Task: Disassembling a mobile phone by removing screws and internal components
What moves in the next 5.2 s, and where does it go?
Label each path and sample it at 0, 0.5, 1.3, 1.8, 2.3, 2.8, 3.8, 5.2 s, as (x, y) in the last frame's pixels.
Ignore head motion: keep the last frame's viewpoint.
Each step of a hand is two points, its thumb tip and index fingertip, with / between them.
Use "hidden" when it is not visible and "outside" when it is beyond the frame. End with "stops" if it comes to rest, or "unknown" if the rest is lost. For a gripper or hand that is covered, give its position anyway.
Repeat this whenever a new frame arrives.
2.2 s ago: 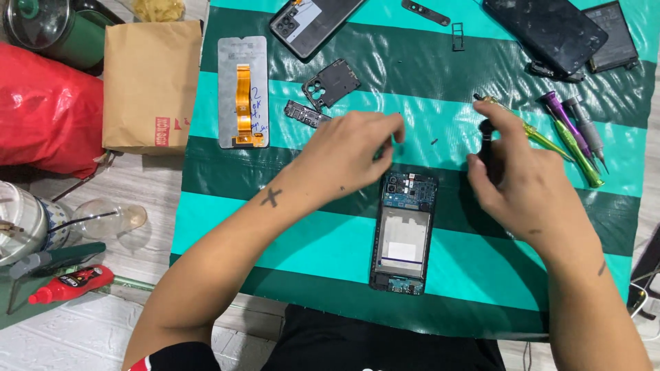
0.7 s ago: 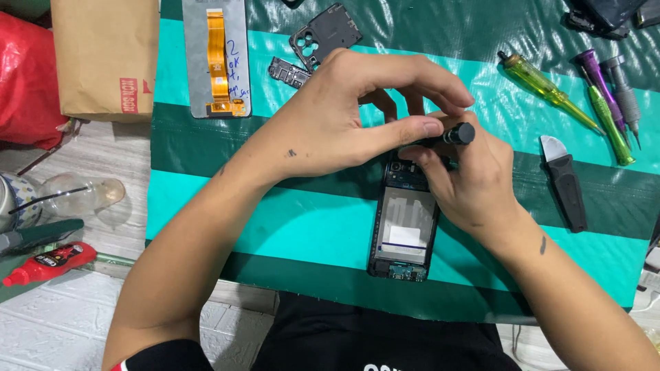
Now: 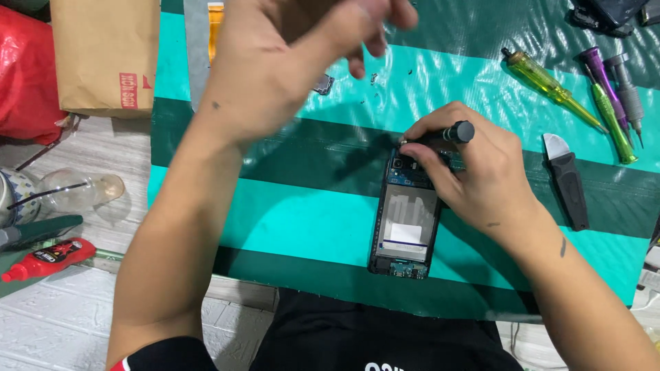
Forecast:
black precision screwdriver: (438, 136) (435, 156) (385, 87) (360, 43) (368, 47) (427, 122) (441, 131) (428, 122)
opened phone chassis with circuit boards: (406, 215) (426, 212) (413, 212) stops
left hand: (373, 8)/(396, 16) (403, 155)/(475, 139) (370, 90)/(409, 57) (356, 30)/outside (363, 45)/outside (418, 136)/(437, 93) (424, 138)/(452, 106) (374, 41)/(391, 13)
right hand: (409, 146)/(417, 135) (417, 156)/(413, 143) (414, 190)/(407, 139) (414, 191)/(412, 143) (433, 139)/(437, 100) (413, 155)/(425, 123) (416, 149)/(424, 133) (411, 144)/(409, 128)

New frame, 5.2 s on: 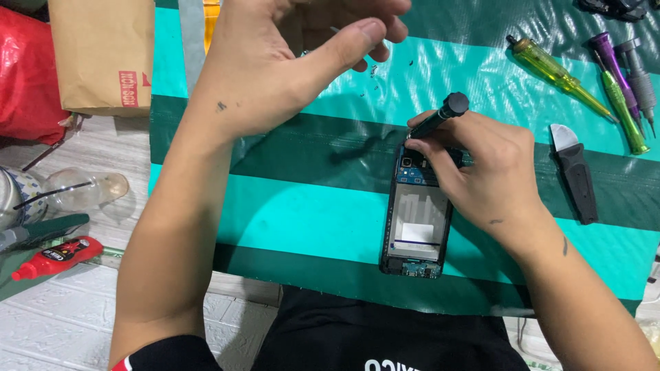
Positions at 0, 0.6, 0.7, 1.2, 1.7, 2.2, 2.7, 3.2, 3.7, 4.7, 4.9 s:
black precision screwdriver: (434, 120) (429, 129) (429, 127) (439, 138) (446, 134) (421, 139) (425, 143) (412, 126) (435, 121) (461, 122) (460, 124)
opened phone chassis with circuit boards: (418, 213) (418, 213) (418, 213) (418, 213) (429, 211) stops
left hand: (378, 36)/(397, 6) (370, 27)/outside (371, 30)/outside (407, 153)/(458, 122) (442, 152)/(453, 123) (435, 169)/(416, 124) (436, 183)/(475, 98) (446, 186)/(454, 103) (398, 183)/(400, 89) (384, 151)/(372, 139) (388, 158)/(375, 142)
right hand: (417, 142)/(414, 126) (412, 147)/(417, 132) (409, 147)/(418, 134) (429, 150)/(442, 156) (435, 155)/(442, 149) (412, 153)/(414, 140) (394, 154)/(410, 147) (408, 156)/(411, 131) (422, 154)/(409, 109) (440, 146)/(443, 116) (438, 148)/(440, 121)

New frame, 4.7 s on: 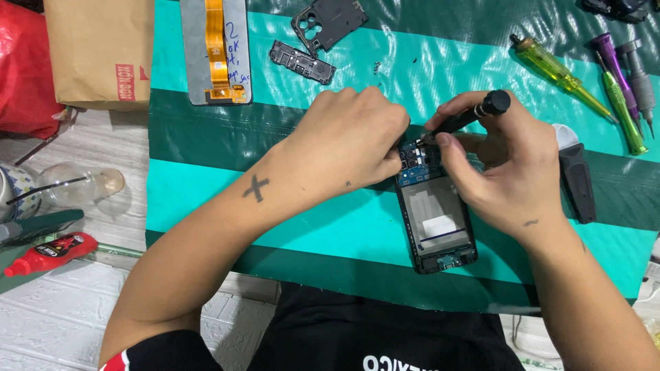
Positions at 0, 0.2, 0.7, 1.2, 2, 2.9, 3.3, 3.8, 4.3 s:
black precision screwdriver: (463, 118) (461, 120) (460, 120) (454, 131) (465, 121) (462, 122) (466, 120) (455, 127) (449, 133)
left hand: (385, 147)/(373, 135) (389, 155)/(376, 138) (389, 155)/(379, 139) (385, 159)/(381, 141) (392, 132)/(394, 96) (379, 62)/(375, 59) (345, 32)/(345, 29) (343, 28)/(343, 25) (354, 9)/(343, 11)
right hand: (441, 142)/(445, 112) (440, 144)/(442, 117) (438, 143)/(442, 119) (427, 144)/(440, 125) (433, 131)/(450, 116) (427, 131)/(446, 119) (432, 127)/(451, 114) (425, 135)/(444, 128) (426, 142)/(460, 76)

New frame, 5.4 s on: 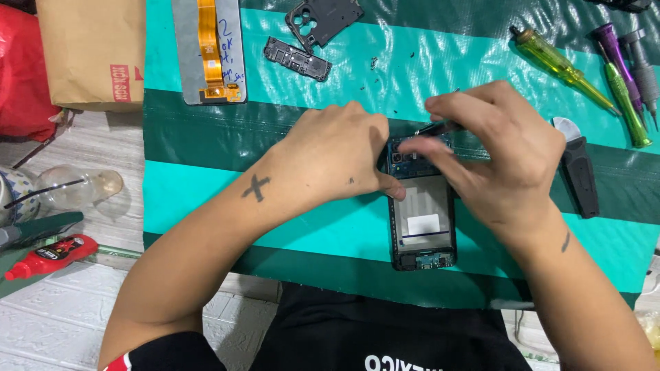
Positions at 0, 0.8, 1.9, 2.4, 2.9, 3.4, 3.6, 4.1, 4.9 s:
black precision screwdriver: (437, 128) (438, 129) (448, 127) (451, 122) (452, 122) (451, 124) (455, 121) (457, 117) (421, 156)
left hand: (402, 200)/(362, 157) (395, 198)/(355, 158) (393, 200)/(358, 161) (395, 199)/(360, 157) (404, 143)/(428, 96) (453, 161)/(450, 86) (401, 140)/(409, 119) (407, 130)/(400, 124) (384, 167)/(379, 158)
right hand: (407, 140)/(435, 103) (442, 148)/(430, 114) (423, 139)/(437, 109) (458, 138)/(446, 83) (461, 142)/(450, 86) (419, 138)/(445, 97) (440, 129)/(448, 80) (446, 130)/(451, 80) (417, 166)/(417, 132)

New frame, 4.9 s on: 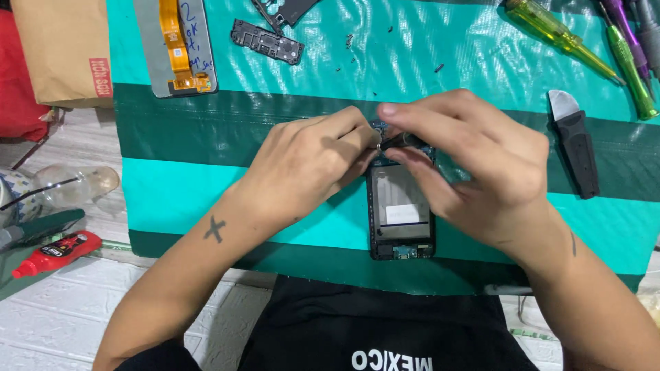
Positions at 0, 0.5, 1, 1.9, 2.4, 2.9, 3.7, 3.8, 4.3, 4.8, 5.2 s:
black precision screwdriver: (400, 139) (400, 157) hidden hidden hidden hidden hidden hidden hidden (406, 136) (449, 120)
left hand: (367, 151)/(360, 142) (369, 152)/(365, 140) (354, 149)/(367, 135) (350, 155)/(368, 86) (357, 156)/(393, 69) (366, 149)/(376, 76) (399, 169)/(396, 61) (397, 167)/(419, 52) (388, 168)/(404, 44) (366, 155)/(368, 141) (370, 147)/(366, 139)
right hand: (398, 150)/(393, 112) (403, 161)/(375, 135) (400, 159)/(378, 132) (378, 160)/(361, 135) (385, 154)/(374, 121) (369, 142)/(363, 125) (354, 170)/(363, 129) (366, 161)/(369, 134) (391, 169)/(370, 124) (409, 142)/(408, 111) (452, 115)/(470, 80)

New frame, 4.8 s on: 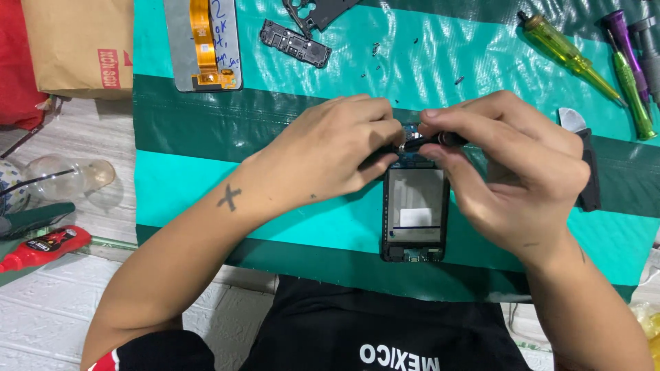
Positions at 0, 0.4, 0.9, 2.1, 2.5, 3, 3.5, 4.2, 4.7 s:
black precision screwdriver: (430, 141) (470, 128) (490, 75) hidden (493, 85) stops
black motherboard cover with camera holes: (320, 10) (320, 10) (320, 10) (413, 131) (422, 143) (422, 143) (426, 143) stops
left hand: (385, 158)/(388, 144) (388, 150)/(386, 143) (388, 159)/(388, 133) (333, 118)/(323, 116) (346, 121)/(341, 113) (372, 140)/(390, 105) (399, 147)/(394, 112) (396, 146)/(394, 110) (409, 158)/(405, 113)
right hand: (431, 146)/(435, 117) (474, 123)/(495, 91) (486, 94)/(496, 38) (437, 153)/(419, 124) (437, 170)/(424, 143) (437, 172)/(427, 145) (443, 172)/(428, 145) (459, 172)/(449, 134) (455, 167)/(450, 127)

